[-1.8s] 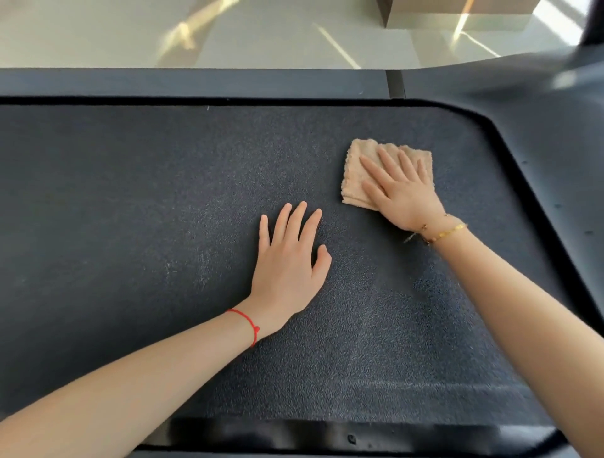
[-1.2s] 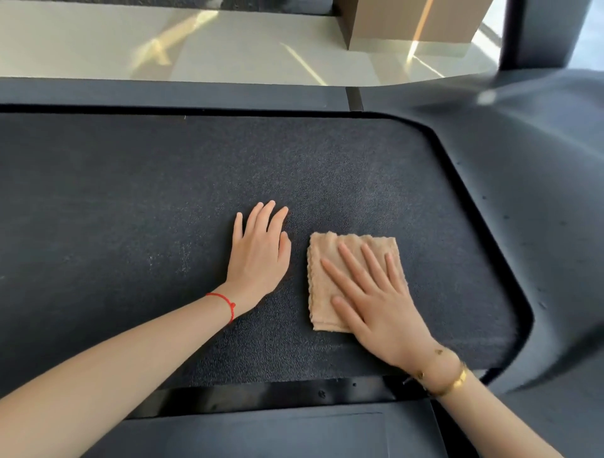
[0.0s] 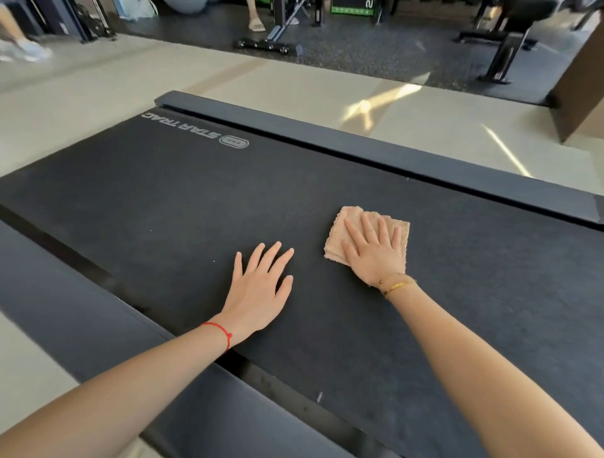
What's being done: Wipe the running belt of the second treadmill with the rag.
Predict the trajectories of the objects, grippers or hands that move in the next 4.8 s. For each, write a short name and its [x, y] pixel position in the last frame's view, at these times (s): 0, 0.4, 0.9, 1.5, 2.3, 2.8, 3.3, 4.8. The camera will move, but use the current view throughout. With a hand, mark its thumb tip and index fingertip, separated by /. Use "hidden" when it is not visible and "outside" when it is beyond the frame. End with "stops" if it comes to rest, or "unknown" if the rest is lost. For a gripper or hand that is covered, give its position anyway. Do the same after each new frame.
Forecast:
beige folded rag: [368, 241] [277, 265] [320, 278] [291, 280] [184, 221] [233, 167] [201, 192] [152, 215]
left hand: [286, 274]/[288, 245] [224, 258]/[225, 232] [220, 260]/[222, 234] [208, 260]/[211, 234] [130, 214]/[126, 196] [130, 214]/[127, 196] [130, 214]/[126, 196] [93, 211]/[106, 191]
right hand: [348, 239]/[349, 219] [256, 270]/[255, 242] [301, 280]/[304, 253] [275, 284]/[278, 255] [165, 228]/[164, 209] [215, 169]/[221, 158] [184, 197]/[186, 184] [130, 217]/[148, 197]

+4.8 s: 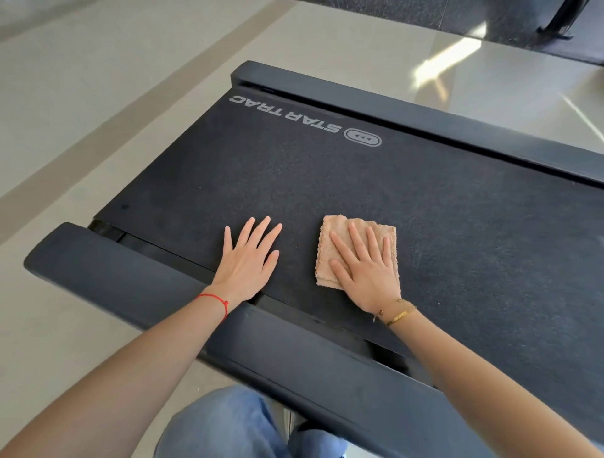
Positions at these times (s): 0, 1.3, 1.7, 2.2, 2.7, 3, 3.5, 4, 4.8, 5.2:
beige folded rag: [357, 255] [308, 183] [286, 172] [300, 153] [329, 165] [302, 181] [328, 177] [340, 168] [279, 142] [258, 124]
left hand: [274, 250]/[276, 222] [243, 192]/[234, 169] [242, 193]/[234, 170] [242, 192]/[233, 169] [243, 192]/[234, 169] [243, 192]/[234, 169] [244, 192]/[234, 169] [249, 182]/[244, 159] [244, 183]/[236, 160] [208, 193]/[196, 171]
right hand: [335, 260]/[336, 230] [292, 187]/[291, 167] [268, 177]/[266, 157] [281, 155]/[283, 139] [311, 168]/[314, 151] [285, 187]/[283, 166] [307, 178]/[311, 160] [323, 170]/[326, 153] [265, 145]/[261, 130] [240, 126]/[240, 113]

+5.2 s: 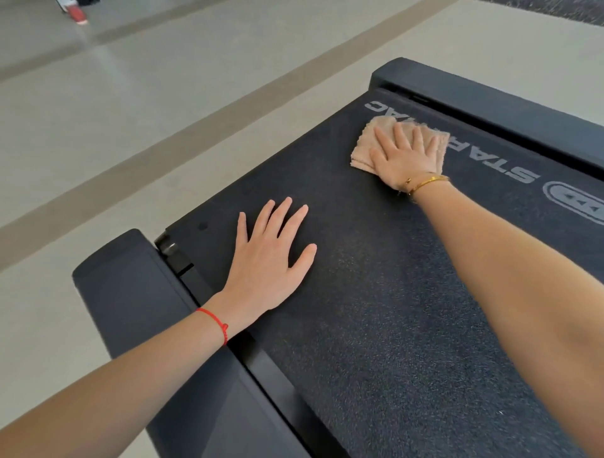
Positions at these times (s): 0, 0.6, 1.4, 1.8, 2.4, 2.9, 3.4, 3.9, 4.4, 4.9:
beige folded rag: [400, 149] [417, 206] [444, 356] [549, 450] outside outside outside outside [519, 349] [517, 227]
left hand: [311, 242]/[302, 203] [295, 237]/[284, 203] [339, 272]/[339, 233] [417, 311]/[421, 266] [440, 334]/[448, 287] [470, 362]/[480, 313] [470, 365]/[478, 314] [445, 345]/[460, 301] [373, 278]/[374, 239] [376, 278]/[376, 237]
right hand: [375, 148]/[378, 129] [393, 207]/[395, 180] [404, 362]/[402, 307] [512, 450]/[502, 378] outside outside/[544, 450] outside outside [485, 349]/[481, 300] [482, 222]/[490, 197]

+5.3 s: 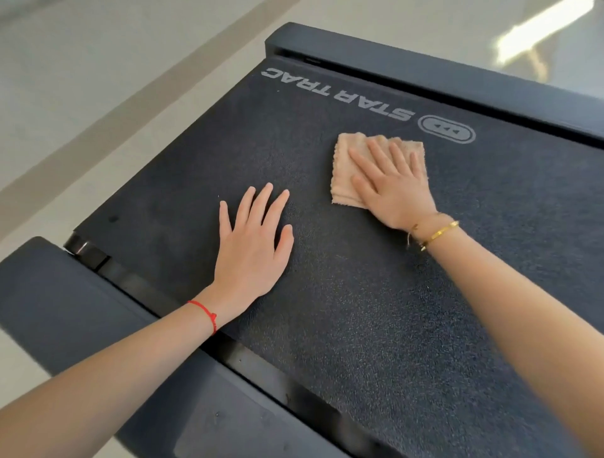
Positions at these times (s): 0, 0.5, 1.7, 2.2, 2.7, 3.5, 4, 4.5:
beige folded rag: [378, 173] [304, 116] [438, 176] [495, 258] [499, 260] [474, 243] [533, 355] outside
left hand: [286, 224]/[282, 189] [286, 223]/[282, 189] [286, 223]/[283, 189] [346, 229]/[350, 193] [363, 233]/[362, 195] [364, 235]/[365, 199] [401, 272]/[403, 230] [441, 296]/[446, 252]
right hand: [357, 176]/[355, 149] [282, 119]/[281, 99] [411, 176]/[418, 153] [468, 260]/[470, 224] [469, 260]/[470, 224] [448, 246]/[445, 210] [497, 356]/[495, 303] outside

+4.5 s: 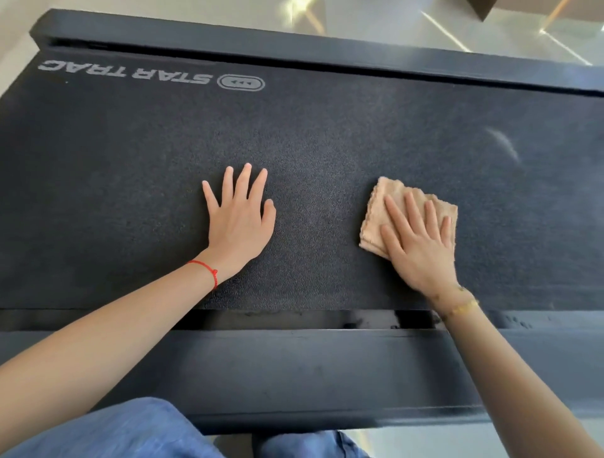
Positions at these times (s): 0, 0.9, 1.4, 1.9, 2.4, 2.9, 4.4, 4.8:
beige folded rag: [409, 224] [300, 169] [285, 160] [251, 158] [190, 97] [246, 114] [235, 193] [181, 185]
left hand: [267, 199]/[261, 168] [215, 197]/[207, 168] [168, 193]/[152, 165] [168, 195]/[152, 165] [168, 193]/[153, 166] [168, 195]/[152, 165] [115, 218]/[101, 188] [103, 222]/[89, 191]
right hand: [387, 227]/[389, 198] [278, 175]/[276, 150] [266, 167]/[259, 142] [237, 165]/[224, 141] [165, 102]/[162, 85] [229, 120]/[222, 100] [221, 202]/[204, 176] [158, 201]/[139, 174]

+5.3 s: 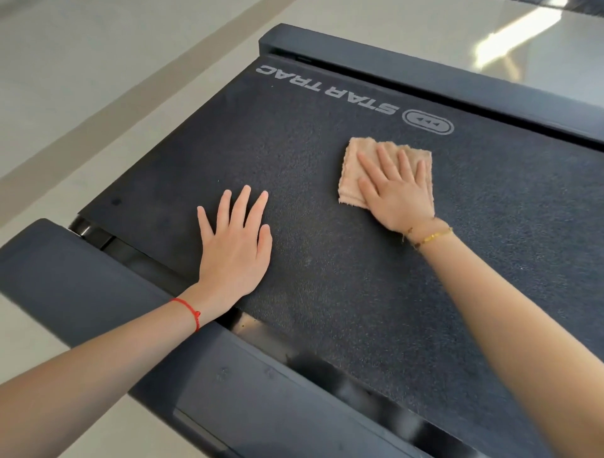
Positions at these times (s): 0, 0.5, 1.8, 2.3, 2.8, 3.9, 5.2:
beige folded rag: [386, 176] [290, 121] [393, 262] [445, 241] [504, 210] [461, 136] [353, 257]
left hand: [263, 224]/[260, 190] [264, 224]/[261, 192] [285, 225]/[284, 192] [345, 227]/[346, 193] [380, 222]/[383, 190] [390, 216]/[390, 185] [278, 252]/[274, 215]
right hand: [363, 178]/[364, 153] [268, 122]/[265, 105] [371, 271]/[365, 232] [418, 246]/[420, 211] [476, 206]/[482, 183] [437, 136]/[438, 119] [354, 265]/[385, 210]

